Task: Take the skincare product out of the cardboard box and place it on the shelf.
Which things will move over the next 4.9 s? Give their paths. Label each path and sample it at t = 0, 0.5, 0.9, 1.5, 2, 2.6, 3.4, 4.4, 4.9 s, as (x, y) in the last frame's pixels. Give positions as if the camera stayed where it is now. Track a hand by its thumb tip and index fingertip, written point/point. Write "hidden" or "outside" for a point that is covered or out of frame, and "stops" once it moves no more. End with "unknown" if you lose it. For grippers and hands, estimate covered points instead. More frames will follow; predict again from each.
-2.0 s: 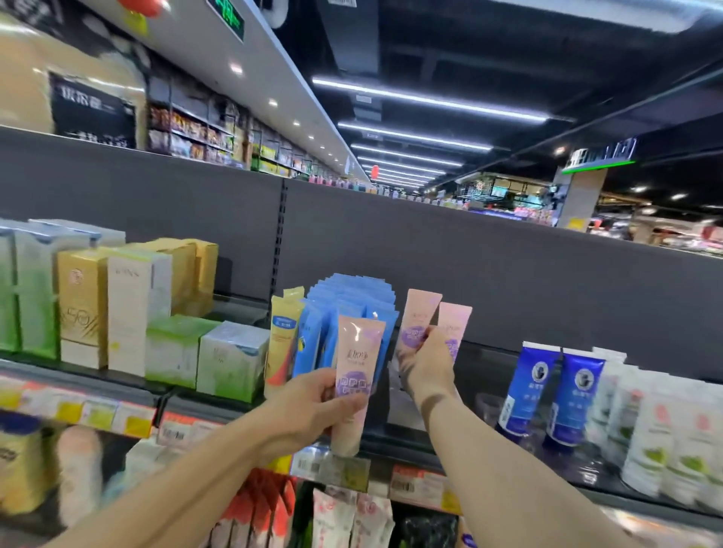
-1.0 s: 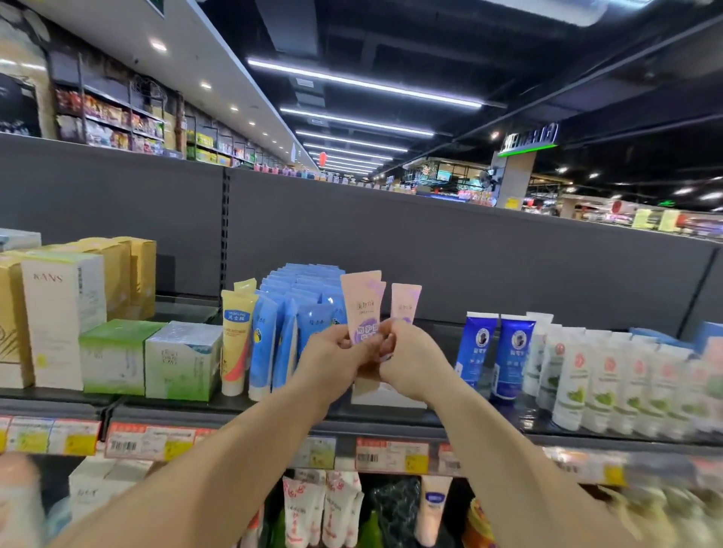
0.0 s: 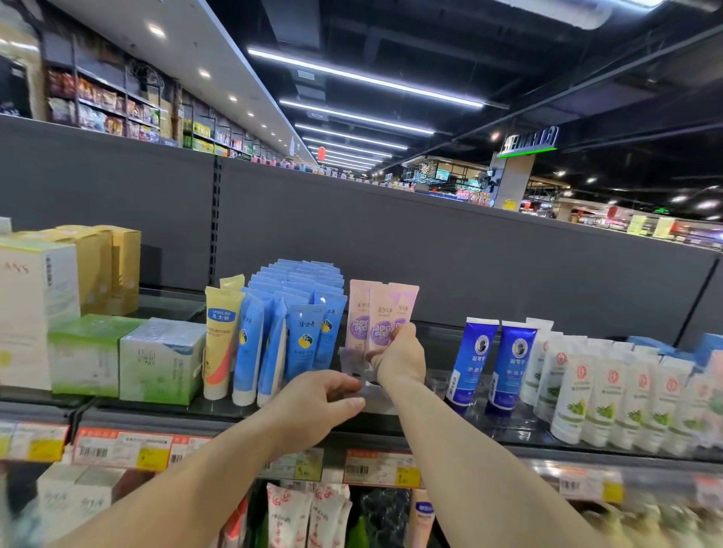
left hand: (363, 397)/(365, 373) (366, 398)/(368, 374) (359, 385)/(352, 369) outside unknown
right hand: (376, 339)/(393, 332) (367, 348)/(397, 341) (382, 351)/(399, 347) outside unknown

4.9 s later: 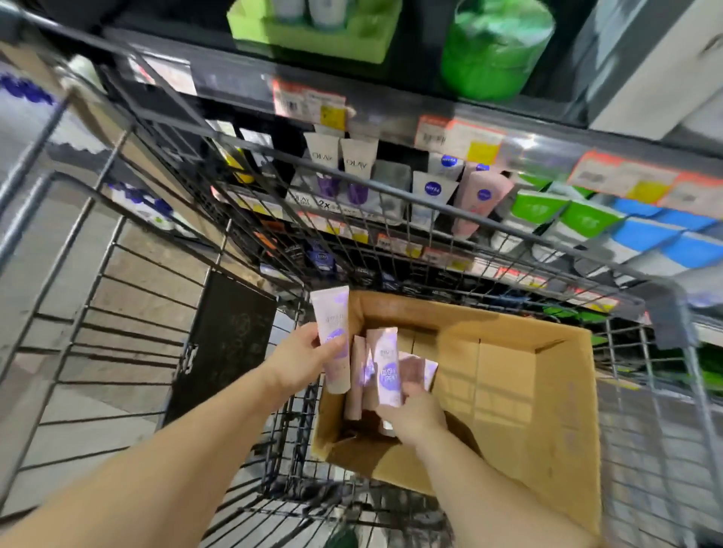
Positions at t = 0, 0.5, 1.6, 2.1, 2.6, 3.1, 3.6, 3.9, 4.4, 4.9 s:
pink skincare tube: (333, 338) outside hidden hidden hidden hidden hidden hidden hidden hidden
pink skincare tube: (387, 373) outside hidden hidden hidden hidden hidden hidden hidden hidden
left hand: (346, 334)/(345, 337) outside unknown
right hand: (376, 405)/(389, 391) outside unknown

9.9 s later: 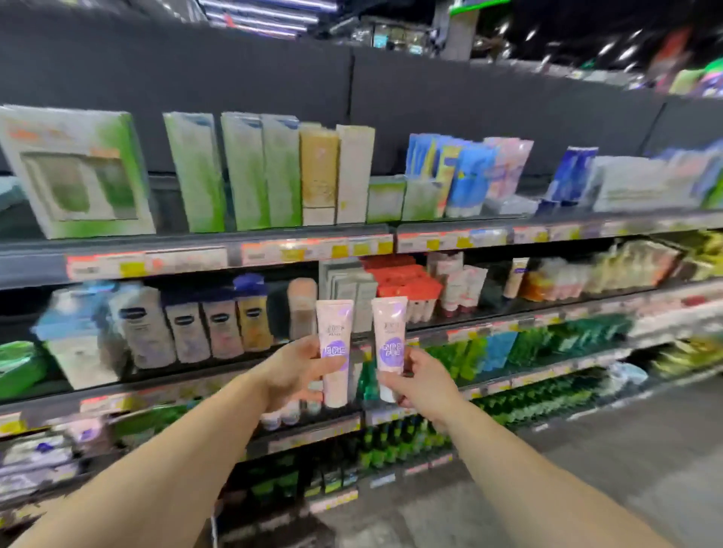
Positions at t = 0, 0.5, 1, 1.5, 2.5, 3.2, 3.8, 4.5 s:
pink skincare tube: (334, 350) (514, 256) (521, 189) (518, 188) (530, 173) (523, 167) (515, 173) (535, 167)
pink skincare tube: (390, 347) (574, 260) (561, 157) (525, 167) (546, 158) stops
left hand: (351, 358)/(348, 348) (519, 264)/(517, 261) (522, 198)/(521, 196) (520, 196)/(514, 193) (527, 180)/(525, 176) (513, 185)/(506, 180) (521, 190)/(518, 185) (487, 202)/(488, 202)
right hand: (377, 376)/(384, 362) (552, 282)/(559, 272) (541, 175)/(548, 171) (509, 182)/(519, 174) (526, 195)/(523, 187) (510, 184)/(519, 175) (510, 201)/(515, 190) (491, 201)/(497, 197)

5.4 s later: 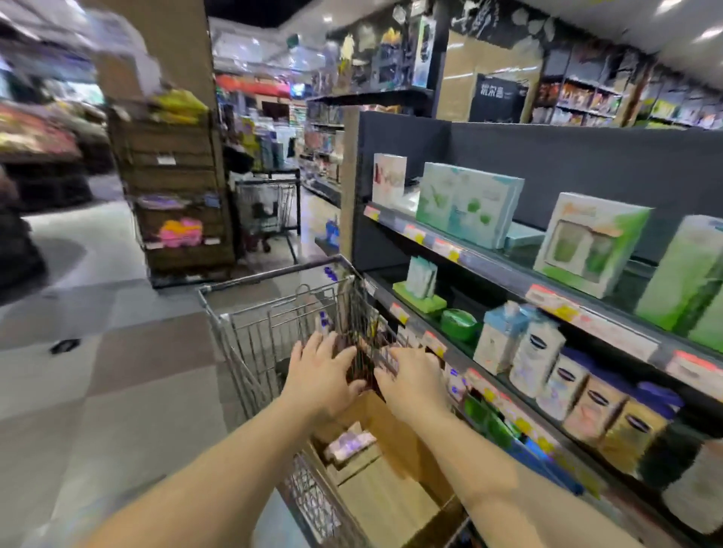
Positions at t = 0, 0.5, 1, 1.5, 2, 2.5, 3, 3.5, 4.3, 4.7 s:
pink skincare tube: (354, 447) (354, 447) (354, 447) (350, 444) (355, 435) (342, 403) (342, 398) (403, 379) outside hidden
pink skincare tube: (342, 441) (342, 441) (342, 441) (342, 441) (342, 441) (342, 441) (340, 438) (426, 407) hidden hidden
left hand: (368, 375)/(356, 340) (330, 336)/(325, 315) (345, 382)/(352, 368) (336, 413)/(351, 394) (346, 411)/(354, 397) (346, 399)/(347, 400) (345, 398)/(348, 397) (400, 377)/(400, 379) outside unknown
right hand: (375, 364)/(385, 354) (350, 341)/(361, 330) (371, 386)/(381, 387) (343, 435)/(351, 444) (341, 431)/(352, 432) (334, 441)/(349, 444) (332, 445)/(335, 449) (402, 410)/(419, 419) outside unknown

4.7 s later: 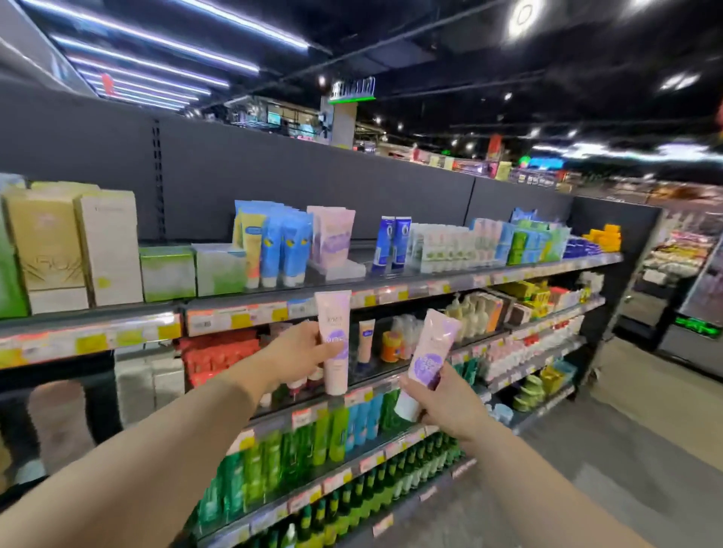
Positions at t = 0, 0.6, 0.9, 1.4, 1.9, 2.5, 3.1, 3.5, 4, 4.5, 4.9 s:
pink skincare tube: (334, 340) (337, 266) (343, 253) (342, 252) (352, 240) (347, 233) (344, 242) stops
pink skincare tube: (427, 363) (377, 233) (364, 225) (353, 236) (377, 226) stops
left hand: (343, 341)/(344, 340) (345, 269)/(340, 270) (350, 256)/(344, 255) (347, 253)/(342, 252) (360, 241)/(354, 238) (340, 266)/(337, 258) (348, 274)/(337, 258) stops
right hand: (401, 378)/(412, 368) (363, 248)/(370, 242) (349, 237)/(358, 234) (339, 253)/(346, 254) (353, 258)/(350, 247) (340, 250)/(347, 243) (353, 268)/(359, 259) (355, 263)/(359, 258) (343, 261)/(349, 260) (347, 263)/(351, 259) (358, 269)/(360, 262)

